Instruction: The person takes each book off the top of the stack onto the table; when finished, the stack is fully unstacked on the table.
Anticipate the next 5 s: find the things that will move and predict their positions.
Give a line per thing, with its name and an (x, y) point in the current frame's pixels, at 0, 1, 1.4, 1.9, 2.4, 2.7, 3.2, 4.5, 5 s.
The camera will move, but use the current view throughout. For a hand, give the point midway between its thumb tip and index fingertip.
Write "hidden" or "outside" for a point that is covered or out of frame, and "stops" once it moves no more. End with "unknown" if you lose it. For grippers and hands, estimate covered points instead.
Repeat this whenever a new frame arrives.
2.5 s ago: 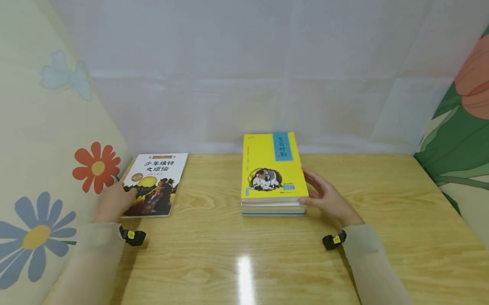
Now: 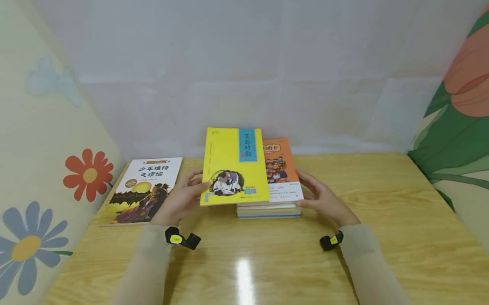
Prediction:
yellow book with blue title strip: (235, 166) (201, 182) (203, 187) stops
orange book with children and white band: (281, 169) (281, 169) (281, 169) (281, 169) (281, 169) (281, 169) (263, 174) (268, 174) (272, 176)
left hand: (195, 175) (161, 187) (163, 192) (163, 197) (167, 189) (189, 174) (223, 171) (229, 175) (227, 176)

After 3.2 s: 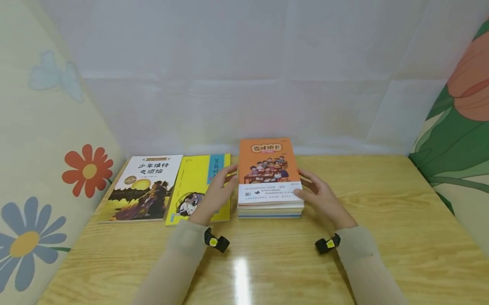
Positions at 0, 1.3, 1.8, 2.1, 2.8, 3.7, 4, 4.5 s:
orange book with children and white band: (268, 170) (274, 170) (278, 172) (280, 173) (296, 174) (335, 178) (328, 182) (326, 184)
right hand: (280, 178) (288, 179) (289, 180) (293, 178) (310, 177) (346, 186) (336, 187) (336, 193)

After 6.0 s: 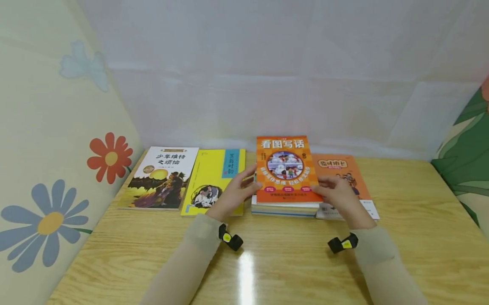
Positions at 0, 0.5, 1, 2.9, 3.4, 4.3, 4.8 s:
bright orange book with round picture: (287, 169) (294, 173) (295, 175) hidden hidden (393, 187) (393, 187)

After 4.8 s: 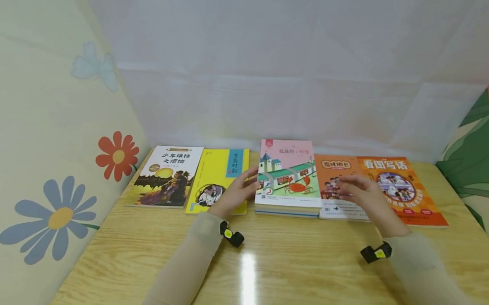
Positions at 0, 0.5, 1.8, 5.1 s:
pink book with train and crab: (288, 172) (288, 172) (281, 176) (134, 256)
left hand: (245, 173) (245, 173) (241, 177) (123, 223)
right hand: (323, 179) (301, 180) (298, 184) (296, 183)

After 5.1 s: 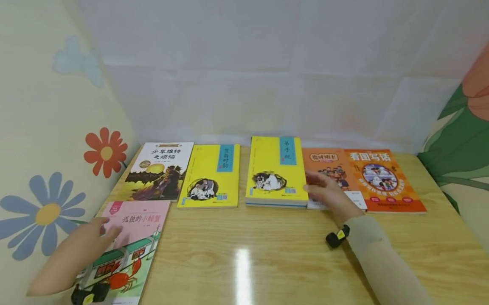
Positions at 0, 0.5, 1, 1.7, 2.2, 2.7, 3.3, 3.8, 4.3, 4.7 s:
pink book with train and crab: (125, 250) (114, 251) stops
yellow book with three-character blue title strip: (277, 168) (277, 168) (277, 172) (275, 170) (269, 175) (265, 177) (257, 187) (220, 224) (198, 272) (197, 272)
left hand: (113, 219) (206, 184) (236, 173) (235, 176) (228, 181) (224, 177) (213, 185) (179, 218) (154, 256) (153, 262)

